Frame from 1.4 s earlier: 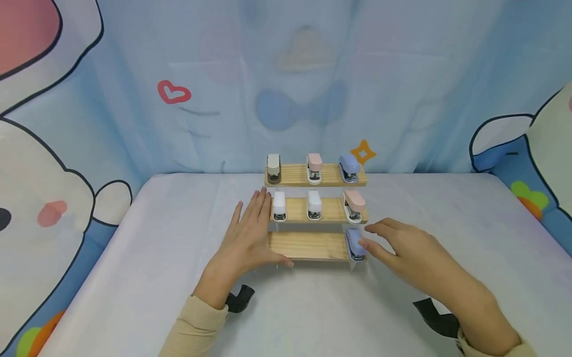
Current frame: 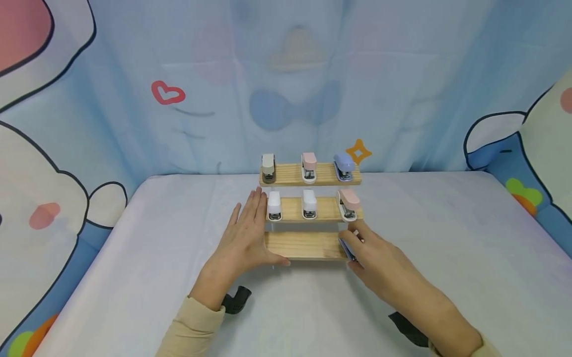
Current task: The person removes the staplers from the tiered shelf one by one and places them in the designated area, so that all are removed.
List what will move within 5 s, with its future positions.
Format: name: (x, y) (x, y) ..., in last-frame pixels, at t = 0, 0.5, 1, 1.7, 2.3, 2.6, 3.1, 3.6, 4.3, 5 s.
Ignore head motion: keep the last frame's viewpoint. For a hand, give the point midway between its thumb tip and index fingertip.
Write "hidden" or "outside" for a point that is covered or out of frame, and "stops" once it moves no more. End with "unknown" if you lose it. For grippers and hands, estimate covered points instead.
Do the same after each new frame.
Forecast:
blue mini stapler: (349, 249) (351, 249) (357, 248) (383, 236) (389, 218) (389, 213) (392, 210) (391, 212) (387, 218) (387, 220)
right hand: (359, 249) (359, 250) (363, 247) (386, 233) (392, 216) (393, 210) (396, 210) (394, 212) stops

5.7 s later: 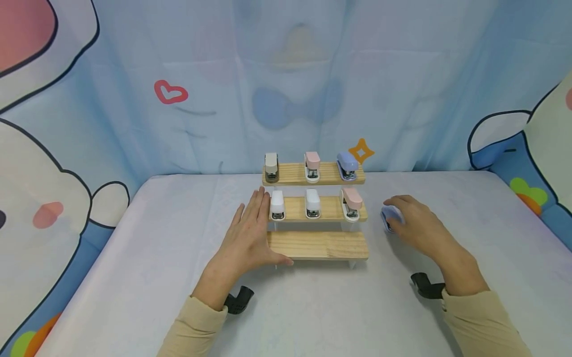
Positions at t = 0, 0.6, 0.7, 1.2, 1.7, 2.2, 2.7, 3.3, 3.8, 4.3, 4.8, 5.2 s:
pink mini stapler: (351, 203) (351, 203) (351, 203) (351, 203) (350, 206) (351, 206) (357, 207) (366, 207) (387, 202) (403, 201) (418, 201) (423, 204)
right hand: (398, 211) (396, 195) (394, 193) (371, 196) (356, 204) (358, 207) (366, 207) (374, 205) (390, 199) (406, 198) (419, 198) (424, 200)

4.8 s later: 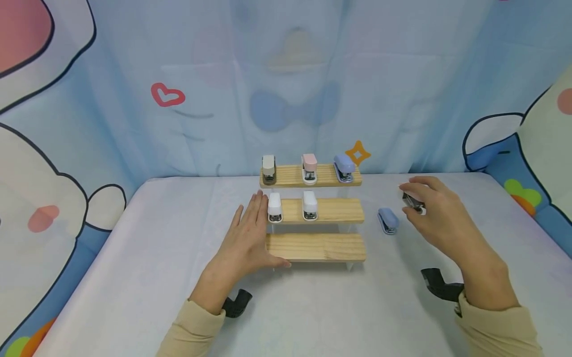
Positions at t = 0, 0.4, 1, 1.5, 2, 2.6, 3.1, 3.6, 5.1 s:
pink mini stapler: (414, 202) (419, 205) (420, 210) (414, 218) stops
right hand: (415, 200) (420, 202) (422, 208) (424, 213) unknown

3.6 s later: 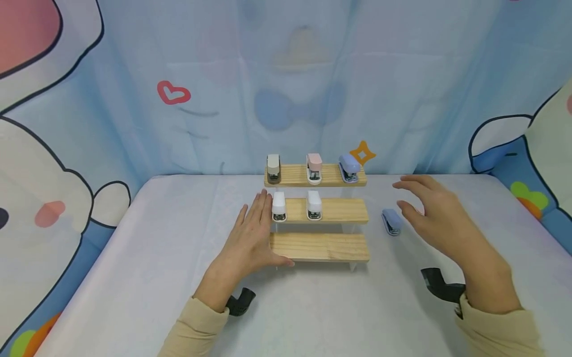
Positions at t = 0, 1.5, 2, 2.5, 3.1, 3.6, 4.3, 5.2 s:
white mini stapler: (314, 205) (314, 205) (316, 206) (322, 211) (326, 214) (334, 211) (344, 209) (374, 204)
right hand: (410, 196) (332, 206) (327, 210) (331, 213) (333, 212) (340, 208) (349, 206) (378, 202)

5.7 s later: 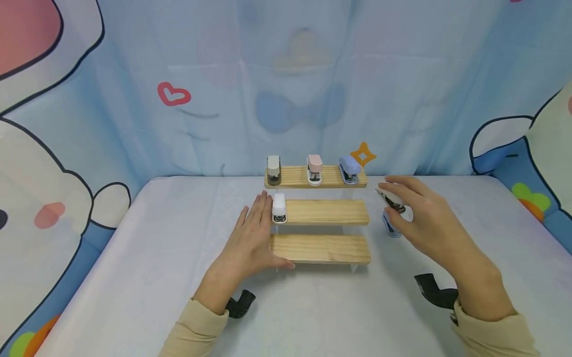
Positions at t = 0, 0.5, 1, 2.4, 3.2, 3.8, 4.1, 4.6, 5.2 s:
white mini stapler: (393, 200) (407, 198) (420, 196) (457, 206) (455, 218) (450, 223) stops
right hand: (394, 199) (407, 196) (422, 196) (455, 206) (457, 218) (458, 217) (459, 216) (455, 207) (438, 195)

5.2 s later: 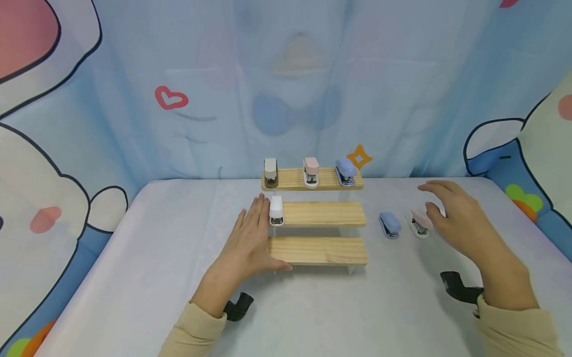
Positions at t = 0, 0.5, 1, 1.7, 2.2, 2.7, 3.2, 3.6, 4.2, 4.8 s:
white mini stapler: (276, 210) (276, 210) (276, 210) (276, 210) (276, 210) (276, 210) (276, 210) (282, 211) (290, 214) (293, 216)
right hand: (433, 196) (414, 193) (391, 193) (354, 203) (328, 207) (310, 208) (294, 210) (294, 215) (302, 212) (303, 212)

